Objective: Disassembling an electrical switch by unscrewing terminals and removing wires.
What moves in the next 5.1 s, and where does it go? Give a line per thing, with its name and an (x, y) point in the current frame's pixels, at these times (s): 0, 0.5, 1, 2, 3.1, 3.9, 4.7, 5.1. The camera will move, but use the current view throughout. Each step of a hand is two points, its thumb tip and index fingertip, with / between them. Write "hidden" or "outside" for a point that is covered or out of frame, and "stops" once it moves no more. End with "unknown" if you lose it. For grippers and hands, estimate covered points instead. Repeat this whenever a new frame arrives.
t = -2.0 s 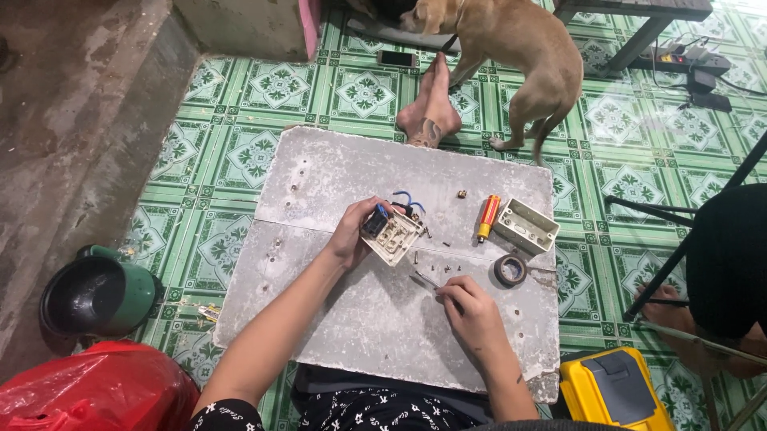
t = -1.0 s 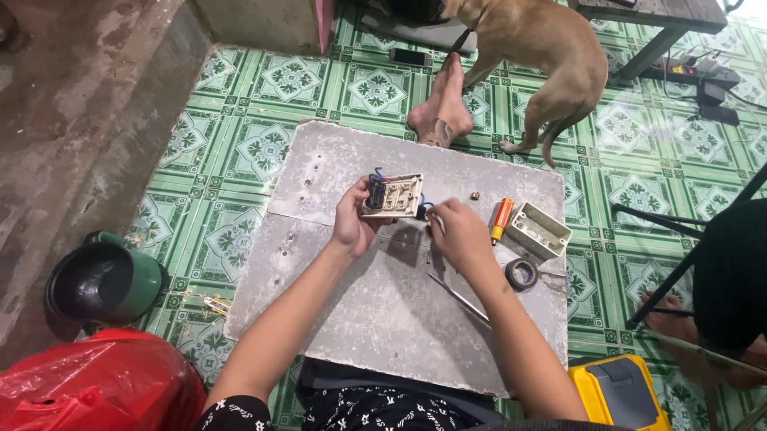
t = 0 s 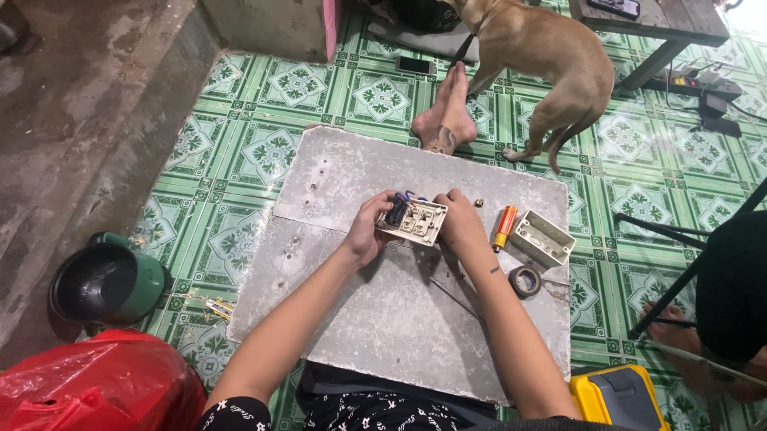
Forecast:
cream switch plate with black module: (411, 219) (415, 224) (424, 230) stops
short blue wire: (444, 194) (450, 186) (471, 205) (471, 210) (443, 217) (436, 227) (437, 226) (431, 223)
left hand: (391, 205)/(406, 198) (395, 207)/(408, 200) (411, 225)/(419, 206) (416, 234)/(422, 212) (416, 244)/(426, 213) (415, 246)/(427, 212) (414, 245)/(426, 214) (426, 234)/(427, 211)
right hand: (437, 219)/(436, 210) (456, 200)/(457, 197) (477, 209)/(476, 208) (471, 216)/(471, 218) (447, 228)/(451, 234) (429, 238)/(437, 238) (432, 238)/(435, 238) (429, 245)/(428, 242)

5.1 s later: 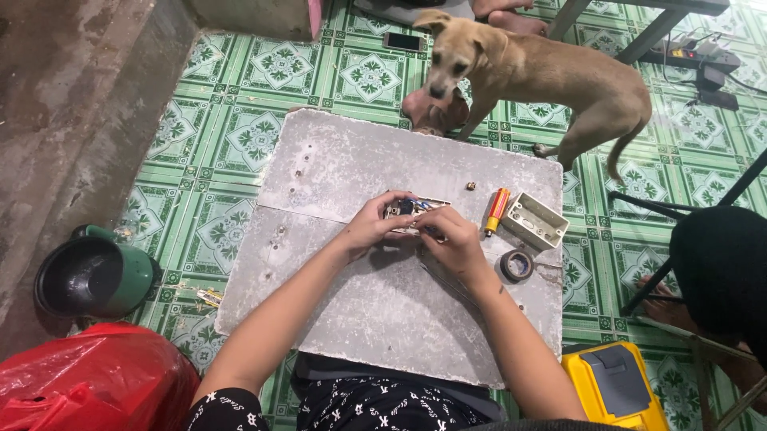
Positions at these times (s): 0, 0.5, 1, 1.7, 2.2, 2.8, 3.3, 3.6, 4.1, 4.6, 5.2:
cream switch plate with black module: (416, 213) (417, 210) (416, 203) (396, 175) (374, 160) (378, 163) (384, 167) (384, 169) (384, 168) (372, 160) (378, 165)
thin metal screwdriver: (457, 294) (457, 294) (457, 294) (457, 294) (457, 294) (452, 280) (456, 274) (458, 274) (448, 262) (448, 262) (441, 267)
short blue wire: (419, 207) (420, 207) (419, 203) (383, 185) (362, 175) (365, 179) (369, 183) (369, 183) (368, 183) (355, 175) (361, 181)
left hand: (415, 219)/(416, 195) (416, 217)/(414, 194) (417, 217)/(414, 190) (381, 185)/(379, 167) (356, 169)/(355, 154) (359, 171)/(360, 156) (364, 176)/(365, 159) (364, 175)/(366, 160) (361, 175)/(363, 160) (345, 169)/(352, 155) (354, 173)/(358, 158)
right hand: (418, 230)/(417, 227) (413, 230)/(411, 231) (410, 231)/(410, 228) (484, 201)/(474, 202) (425, 285)/(430, 253) (432, 269)/(433, 262) (433, 250)/(430, 238) (434, 249)/(428, 240) (420, 271)/(410, 265) (417, 277)/(409, 269) (422, 270)/(420, 261)

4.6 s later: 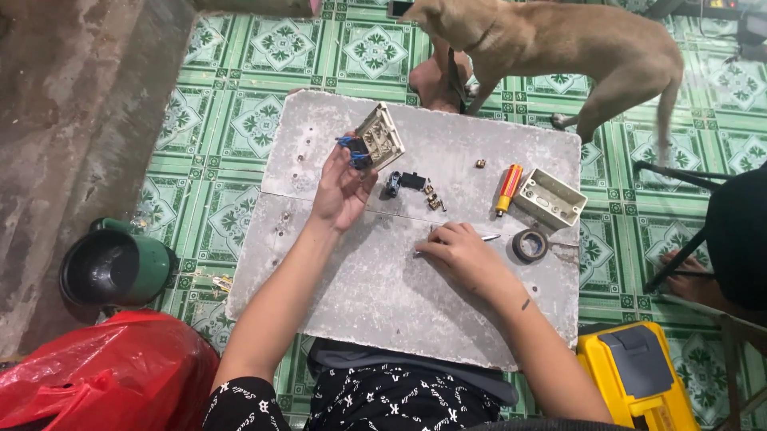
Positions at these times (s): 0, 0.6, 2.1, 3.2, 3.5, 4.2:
cream switch plate with black module: (375, 140) (380, 145) (394, 158) (407, 167) (422, 182) (431, 189)
short blue wire: (358, 157) (364, 163) (376, 173) (388, 181) (404, 192) (412, 199)
small metal screw: hidden hidden (441, 198) (462, 216) (443, 222) (431, 214)
left hand: (347, 151)/(354, 135) (355, 155)/(359, 138) (368, 162)/(373, 146) (379, 171)/(388, 155) (398, 182)/(405, 168) (411, 191)/(414, 177)
right hand: (426, 260)/(418, 252) (431, 253)/(429, 243) (442, 201)/(439, 197) (461, 214)/(459, 219) (448, 219)/(444, 228) (432, 217)/(440, 224)

